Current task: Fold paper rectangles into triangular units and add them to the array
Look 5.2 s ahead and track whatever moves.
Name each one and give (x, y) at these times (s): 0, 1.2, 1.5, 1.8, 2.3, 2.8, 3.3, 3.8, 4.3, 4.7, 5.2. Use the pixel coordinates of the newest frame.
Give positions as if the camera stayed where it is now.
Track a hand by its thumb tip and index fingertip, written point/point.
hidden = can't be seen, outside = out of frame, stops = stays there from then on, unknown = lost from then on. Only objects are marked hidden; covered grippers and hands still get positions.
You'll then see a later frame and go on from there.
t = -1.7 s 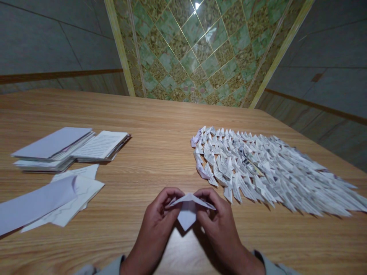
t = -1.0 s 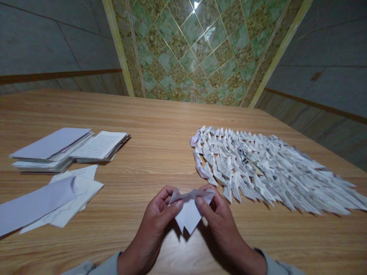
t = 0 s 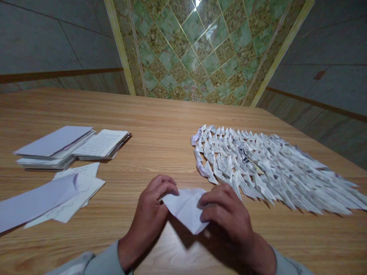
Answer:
small folded white paper: (187, 209) (185, 203) (185, 197) (181, 195) (183, 198) (183, 196) (182, 200) (187, 193) (190, 195) stops
left hand: (175, 196)/(178, 199) (170, 208)/(185, 197) (180, 219)/(187, 221) (182, 226)/(193, 211) (185, 239)/(189, 217) (192, 242)/(190, 211) (175, 225)/(175, 220) (179, 210)/(181, 214) (182, 205)/(181, 211) (180, 201)/(177, 202) (179, 199)/(176, 201)
right hand: (200, 211)/(201, 221) (192, 210)/(185, 180) (196, 196)/(190, 174) (191, 199)/(183, 177) (197, 191)/(191, 174) (199, 239)/(189, 210) (200, 219)/(191, 206) (190, 209)/(192, 207) (194, 209)/(195, 214) (195, 207)/(198, 211) (206, 197)/(202, 200)

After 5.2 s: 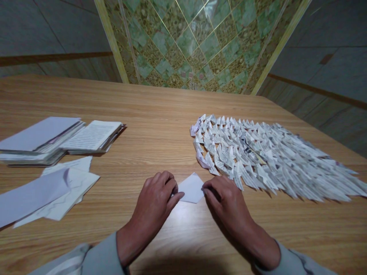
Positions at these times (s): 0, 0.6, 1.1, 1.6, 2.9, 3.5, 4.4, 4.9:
small folded white paper: (191, 189) (193, 195) (190, 191) (191, 196) (188, 197) (189, 202) stops
left hand: (179, 192)/(176, 194) (186, 206)/(188, 206) (182, 198)/(185, 199) (180, 223)/(192, 212) (176, 227)/(193, 214) (184, 202)/(181, 205) (186, 201)/(183, 206) (173, 222)/(191, 216)
right hand: (207, 189)/(203, 192) (206, 194)/(195, 192) (201, 202)/(193, 195) (198, 209)/(198, 212) (196, 203)/(195, 210) (191, 210)/(192, 215) (190, 211)/(193, 210) (191, 211)/(193, 219)

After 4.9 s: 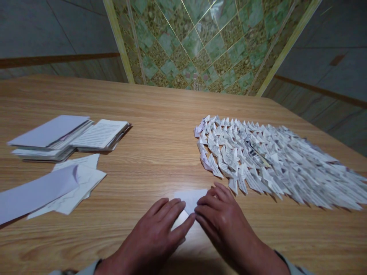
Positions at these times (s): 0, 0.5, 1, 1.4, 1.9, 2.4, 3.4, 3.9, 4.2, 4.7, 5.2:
left hand: (176, 222)/(194, 217) (177, 228)/(192, 219) (178, 226)/(191, 215) (172, 225)/(191, 216) (173, 224)/(193, 214) (177, 230)/(194, 219) (177, 228)/(195, 221) (184, 231)/(194, 221) (179, 228)/(197, 219) (176, 233)/(193, 221) (182, 202)/(188, 196)
right hand: (195, 212)/(196, 220) (199, 213)/(194, 216) (199, 218)/(197, 223) (202, 210)/(198, 211) (204, 215)/(201, 220) (210, 199)/(209, 202) (198, 203)/(199, 206) (193, 207)/(201, 216) (191, 214)/(186, 208) (197, 222)/(192, 213) (196, 214)/(197, 218)

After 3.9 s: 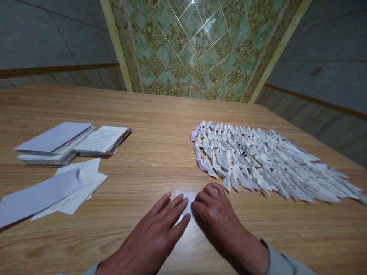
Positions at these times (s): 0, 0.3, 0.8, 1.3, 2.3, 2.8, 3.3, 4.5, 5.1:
left hand: (182, 227)/(191, 218) (176, 225)/(193, 216) (174, 230)/(189, 218) (180, 202)/(185, 196) (182, 198)/(182, 204) (183, 207)/(182, 212) (181, 203)/(178, 209) (185, 203)/(183, 209) (192, 204)/(188, 211)
right hand: (189, 205)/(197, 213) (188, 211)/(183, 206) (193, 219)/(189, 210) (192, 211)/(194, 215) (193, 196)/(196, 203) (194, 202)/(196, 209) (197, 201)/(200, 206) (192, 202)/(195, 206) (189, 201)/(192, 207)

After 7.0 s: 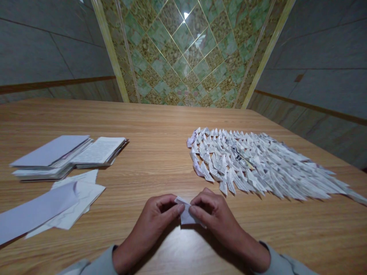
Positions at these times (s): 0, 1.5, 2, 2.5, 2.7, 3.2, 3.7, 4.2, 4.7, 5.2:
small folded white paper: (188, 213) (185, 203) (183, 203) (185, 209) (185, 207) (186, 212) (184, 213) (183, 213) (190, 220) (183, 215)
left hand: (186, 204)/(184, 216) (177, 198)/(177, 198) (188, 209)/(184, 216) (187, 203)/(187, 214) (185, 211)/(188, 219) (188, 212)/(186, 205) (183, 212)/(183, 209) (180, 211)/(179, 214) (182, 221)/(184, 223) (174, 211)/(177, 219)
right hand: (192, 207)/(191, 215) (191, 205)/(192, 213) (186, 216)/(185, 213) (185, 208)/(184, 208) (188, 210)/(183, 204) (193, 208)/(187, 208) (195, 210)/(190, 214) (194, 212)/(189, 216) (190, 208)/(191, 209) (192, 207)/(185, 195)

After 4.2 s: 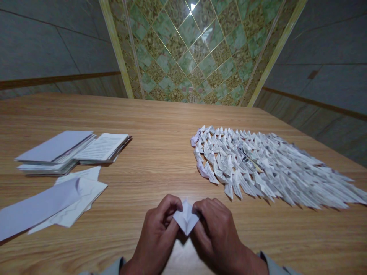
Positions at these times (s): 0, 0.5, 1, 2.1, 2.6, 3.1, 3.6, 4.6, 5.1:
small folded white paper: (186, 218) (194, 225) (186, 219) (194, 217) (191, 203) (195, 204) (186, 195) (188, 209) (192, 211)
left hand: (182, 215)/(182, 219) (184, 225)/(187, 228) (177, 215)/(180, 224) (190, 212)/(187, 209) (189, 211)/(185, 211) (192, 211)/(184, 207) (185, 202)/(174, 190) (189, 207)/(189, 212) (193, 217)/(189, 207)
right hand: (198, 217)/(192, 221) (194, 213)/(194, 214) (196, 212)/(189, 199) (194, 199)/(198, 213) (197, 203)/(197, 188) (191, 208)/(191, 190) (187, 210)/(191, 213) (194, 203)/(196, 211) (198, 198)/(200, 206)

